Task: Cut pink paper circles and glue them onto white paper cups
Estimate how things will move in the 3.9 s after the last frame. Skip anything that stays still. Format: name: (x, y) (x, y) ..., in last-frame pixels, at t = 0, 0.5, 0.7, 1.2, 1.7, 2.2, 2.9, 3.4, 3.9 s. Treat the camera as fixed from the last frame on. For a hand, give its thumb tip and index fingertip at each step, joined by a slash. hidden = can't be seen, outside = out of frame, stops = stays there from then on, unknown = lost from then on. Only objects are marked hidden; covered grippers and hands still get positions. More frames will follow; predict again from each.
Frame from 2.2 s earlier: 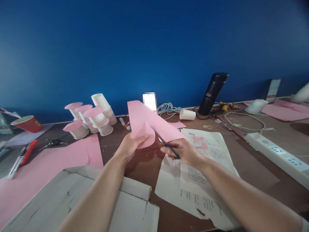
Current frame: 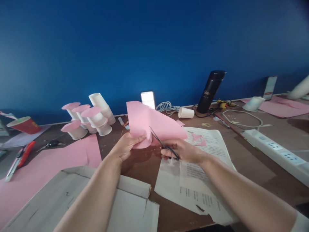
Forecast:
pink paper sheet: (152, 124) (158, 127) (159, 130) stops
right hand: (161, 151)/(159, 155) (161, 148)/(159, 151) (160, 149)/(164, 153) (159, 149)/(156, 148) (159, 149)/(156, 148) (159, 149)/(160, 153) (160, 148)/(165, 154) (161, 149)/(168, 156) (159, 151)/(162, 155)

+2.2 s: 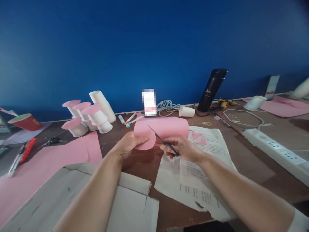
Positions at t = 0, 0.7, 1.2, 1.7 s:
left hand: (150, 138)/(152, 135) (150, 138)/(151, 134) (149, 138)/(151, 134) (147, 131)/(146, 129)
right hand: (160, 147)/(161, 151) (161, 146)/(166, 152) (162, 146)/(168, 154) (160, 149)/(162, 153)

